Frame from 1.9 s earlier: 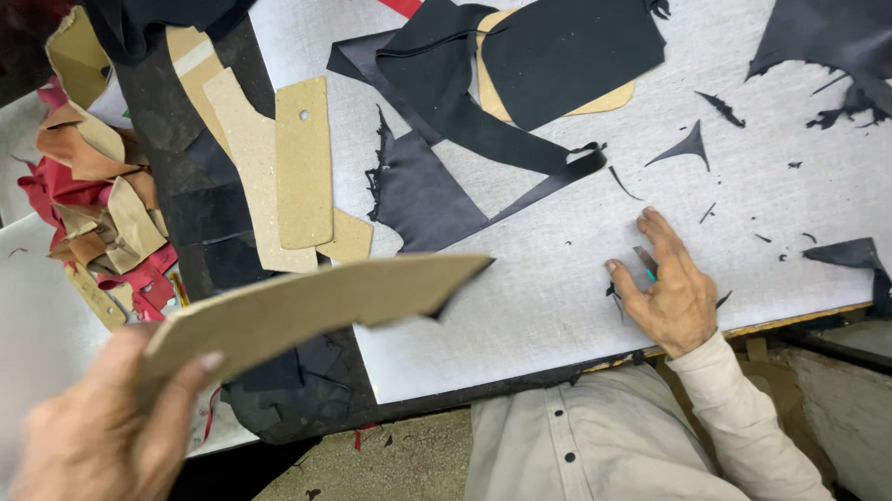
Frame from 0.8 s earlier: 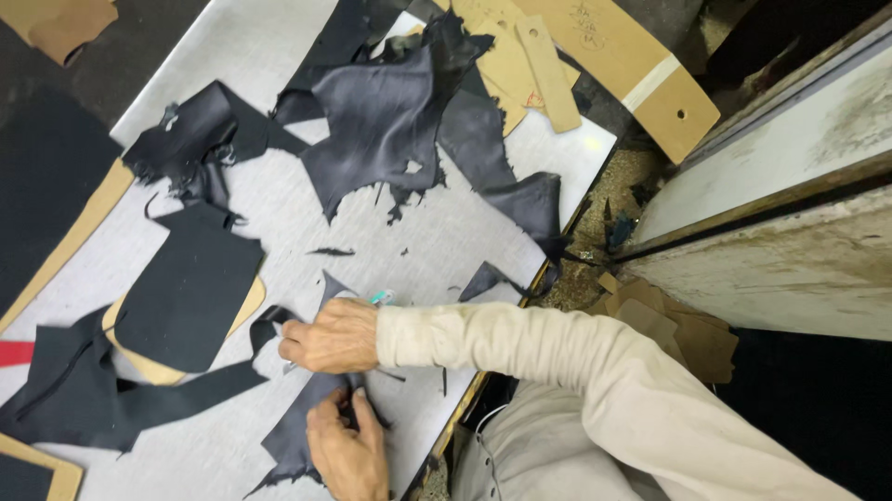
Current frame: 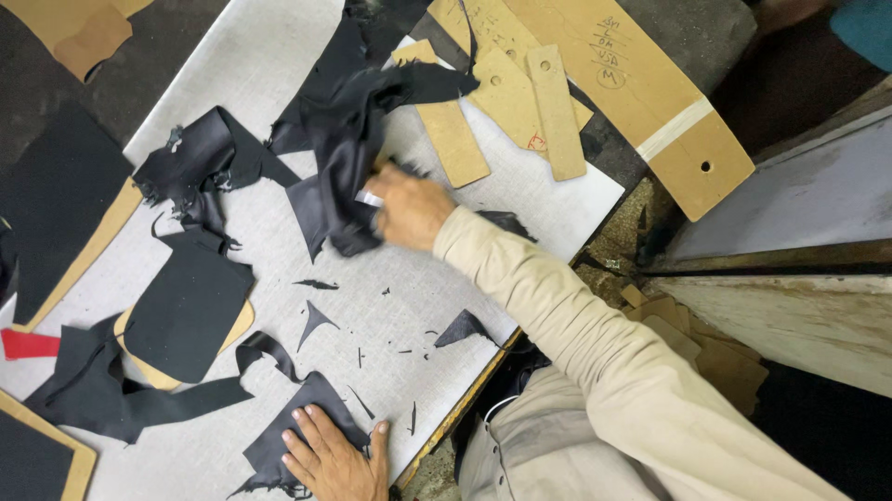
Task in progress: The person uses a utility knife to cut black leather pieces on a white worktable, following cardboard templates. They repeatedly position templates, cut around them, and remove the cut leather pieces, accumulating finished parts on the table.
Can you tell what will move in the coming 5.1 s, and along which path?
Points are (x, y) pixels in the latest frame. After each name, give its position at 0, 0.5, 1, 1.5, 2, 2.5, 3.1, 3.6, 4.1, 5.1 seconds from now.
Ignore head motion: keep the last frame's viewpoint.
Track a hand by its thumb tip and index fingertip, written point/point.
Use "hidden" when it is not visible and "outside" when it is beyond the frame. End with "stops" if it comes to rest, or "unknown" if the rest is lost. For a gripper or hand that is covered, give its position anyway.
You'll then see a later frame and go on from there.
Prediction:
teal utility knife: (369, 199) (521, 95) (414, 328) (391, 468) (434, 409) (422, 379) (405, 411) (403, 403) (398, 410) (392, 377)
small ragged black leather piece: (295, 438) (287, 439) outside stops
tag-shaped cardboard template: (510, 100) (502, 82) (331, 322) outside (351, 409) (318, 411) (312, 416) (306, 415) (308, 414) (302, 421)
large glossy black leather remnant: (348, 160) (346, 270) stops
left hand: (386, 418)/(306, 405) (401, 407)/(314, 389) (347, 472)/(262, 470) (351, 493)/(356, 486) (352, 457)/(347, 433) (297, 455)/(281, 436) (313, 458)/(298, 441) (291, 453)/(266, 427) (288, 458)/(290, 439) (316, 442)/(289, 426)
right hand: (383, 215)/(371, 182) (501, 118)/(520, 66) (379, 361)/(344, 288) (383, 480)/(346, 441) (397, 380)/(399, 344) (388, 380)/(393, 368) (394, 410)/(372, 382) (393, 405)/(371, 375) (395, 411)/(367, 382) (377, 386)/(365, 353)

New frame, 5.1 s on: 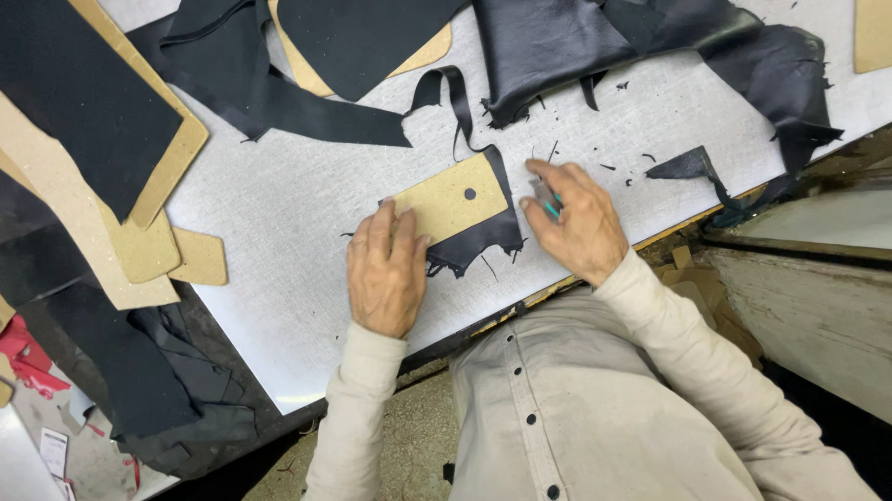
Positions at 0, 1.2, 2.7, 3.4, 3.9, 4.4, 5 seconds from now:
teal utility knife: (546, 200) (534, 221) (484, 216) (531, 223) (534, 217) (564, 172) (514, 148)
tag-shaped cardboard template: (446, 202) (463, 191) stops
left hand: (429, 237)/(410, 208) (476, 230)/(466, 184) (417, 240)/(407, 220) (426, 252)/(417, 238) (422, 250)/(414, 238) (458, 238)/(439, 211) (557, 256)/(497, 196)
right hand: (525, 204)/(526, 164) (523, 209)/(515, 180) (456, 221)/(453, 179) (538, 218)/(520, 194) (544, 208)/(522, 185) (569, 188)/(568, 169) (534, 178)/(523, 146)

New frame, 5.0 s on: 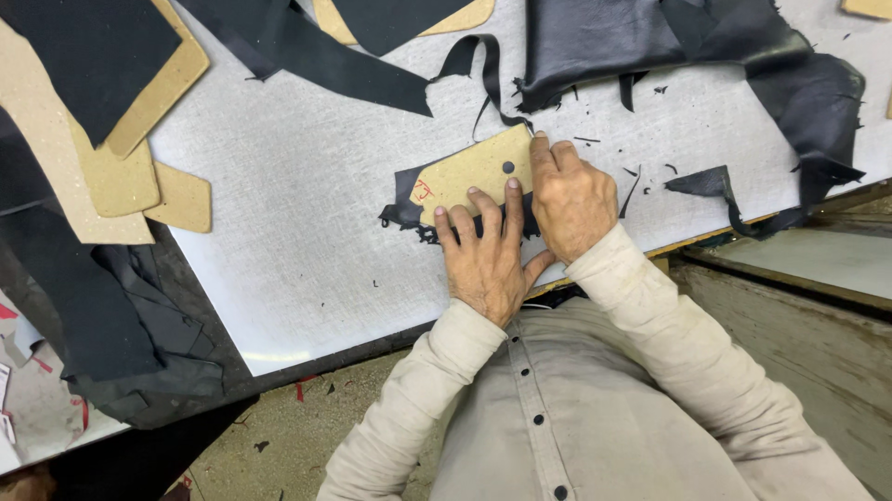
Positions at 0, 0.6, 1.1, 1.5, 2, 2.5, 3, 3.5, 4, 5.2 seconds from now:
teal utility knife: (535, 136) (476, 220) (465, 225) (612, 172) (474, 160) (486, 107) (533, 216) hidden hidden (595, 148)
small ragged black leather piece: (460, 225) (460, 225) (460, 225) (460, 225) (460, 225) (460, 225) (460, 225) (460, 225) (460, 225) (525, 132)
tag-shaped cardboard template: (474, 177) (493, 172) (501, 172) (498, 175) (460, 180) (467, 203) (499, 166) (548, 169) (558, 172) (484, 261)
left hand: (557, 254)/(509, 184) (457, 162)/(485, 128) (473, 182)/(504, 133) (466, 196)/(490, 161) (556, 259)/(504, 191) (582, 274)/(509, 189) (485, 192)/(485, 167) (527, 170)/(529, 140) (535, 165)/(542, 138) (490, 259)/(456, 212)
right hand: (550, 171)/(546, 135) (497, 233)/(486, 217) (495, 242)/(476, 220) (562, 187)/(538, 180) (499, 168)/(481, 151) (456, 186)/(426, 183) (518, 217)/(513, 201) (467, 236)/(461, 221) (447, 250)/(449, 235) (563, 138)/(575, 116)

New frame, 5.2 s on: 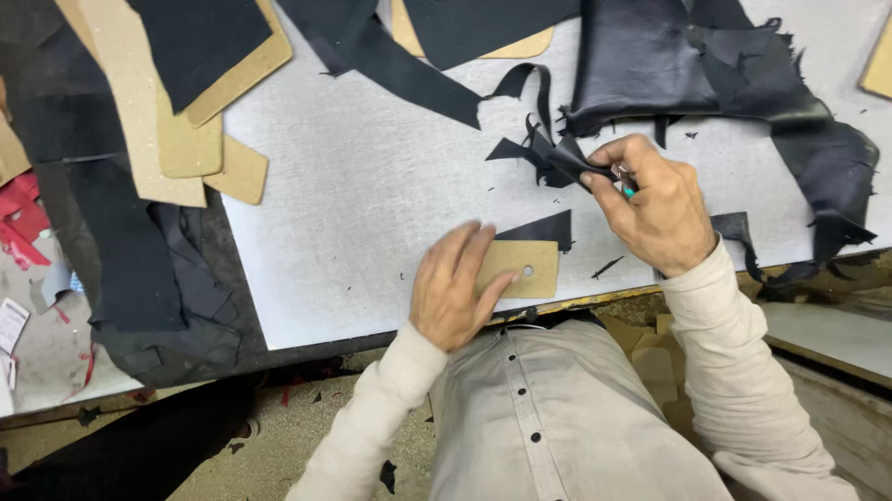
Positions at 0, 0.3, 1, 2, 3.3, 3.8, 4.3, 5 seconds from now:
teal utility knife: (626, 184) (655, 154) (779, 151) (577, 291) hidden (642, 120) (546, 259) (582, 72)
small ragged black leather piece: (564, 160) (591, 141) (753, 106) hidden hidden hidden hidden hidden
large glossy black leather remnant: (690, 67) (690, 67) (690, 67) (690, 67) hidden outside stops
long black leather offcut with thin tail: (362, 49) (362, 49) (362, 49) (362, 49) (362, 49) (454, 80) (482, 131) (260, 166)
rounded black leather panel: (474, 25) (474, 25) (474, 25) (474, 25) (474, 25) (474, 25) (474, 25) (536, 46)
left hand: (514, 273)/(489, 225) (530, 182)/(520, 145) (381, 178)/(374, 163) (411, 211)/(386, 170) unknown
right hand: (597, 171)/(611, 153) (618, 135)/(632, 112) (752, 125)/(760, 119) (555, 295)/(572, 271) unknown

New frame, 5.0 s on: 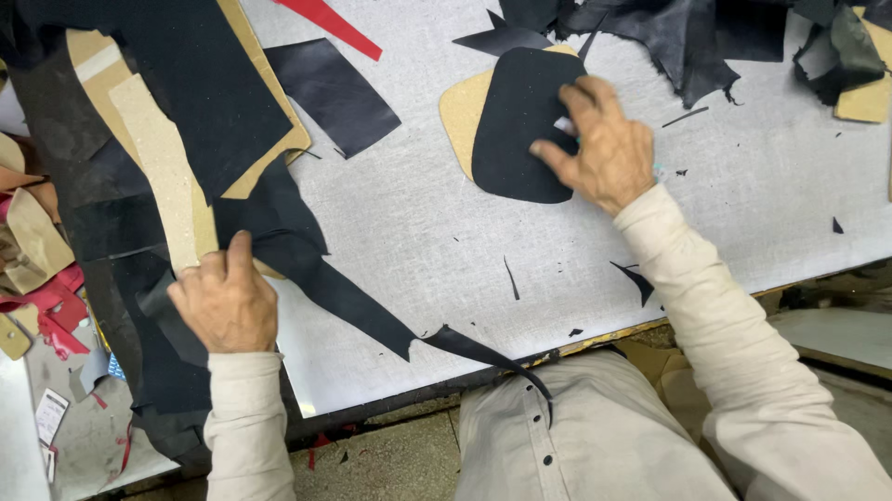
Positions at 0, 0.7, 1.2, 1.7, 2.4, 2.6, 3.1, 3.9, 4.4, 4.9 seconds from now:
teal utility knife: (569, 127) (578, 144) (591, 119) (498, 177) (672, 203) (723, 236) (620, 267) (756, 187) (645, 201) (746, 222)
long black leather offcut with thin tail: (286, 244) (332, 197) (332, 197) (332, 197) (519, 226) (601, 258) (571, 188) (628, 203) (562, 188) (558, 194)
rounded black leather panel: (527, 125) (530, 110) (491, 140) hidden hidden hidden hidden outside outside hidden
rounded cardboard template: (481, 118) (480, 142) (479, 191) outside outside outside outside outside outside hidden
left hand: (246, 260)/(245, 238) (474, 142)/(475, 97) (485, 170)/(468, 129) (346, 143)/(261, 107) (398, 298)/(397, 254) (380, 265)/(397, 229) (372, 185)/(370, 174) (420, 254)/(445, 233) (413, 262)/(425, 241) (618, 309)/(577, 224)
right hand: (530, 156)/(565, 90) (551, 148)/(579, 106) (544, 134)/(549, 92) (461, 179)/(463, 150) (633, 175)/(615, 172) (704, 185)/(670, 178) (595, 266)/(621, 246) (701, 185)/(715, 202) (623, 206)/(633, 200) (741, 224)/(750, 214)

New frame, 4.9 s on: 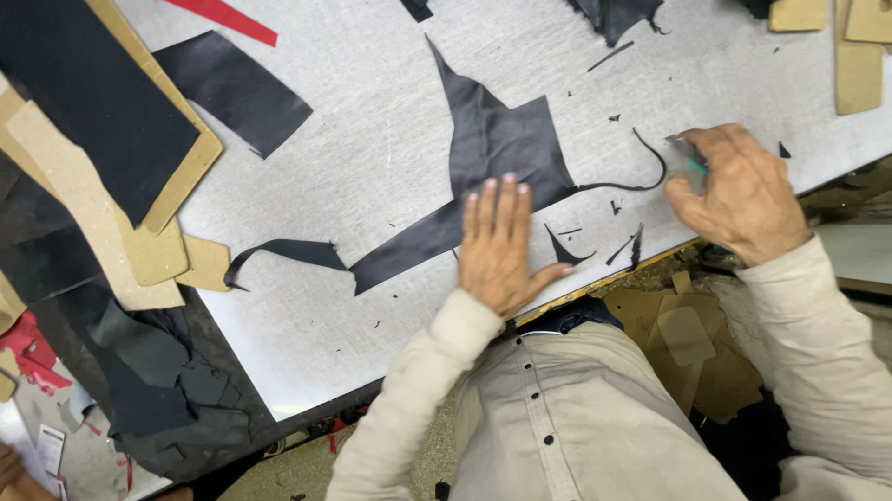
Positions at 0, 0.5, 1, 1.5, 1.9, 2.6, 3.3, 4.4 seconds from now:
teal utility knife: (691, 160) (504, 195) (522, 200) (686, 135) (449, 287) (479, 286) (594, 242) (621, 275)
long black leather offcut with thin tail: (495, 160) (503, 153) (500, 161) (504, 166) (511, 171) (513, 166) (510, 139) (510, 139)
rectangular black leather strip: hidden hidden hidden hidden hidden (498, 215) (506, 212) (230, 318)
left hand: (574, 269)/(522, 188) (444, 303)/(398, 257) (429, 306)/(395, 266) (428, 308)/(394, 268) (402, 271)/(395, 253) (398, 255)/(394, 247) (449, 244)/(429, 235) (404, 270)/(386, 252)
right hand: (687, 162)/(694, 151) (470, 217)/(449, 209) (463, 231)/(448, 217) (617, 163)/(602, 153) (458, 301)/(460, 281) (485, 308)/(484, 287) (601, 260)/(601, 239) (601, 277)/(610, 244)

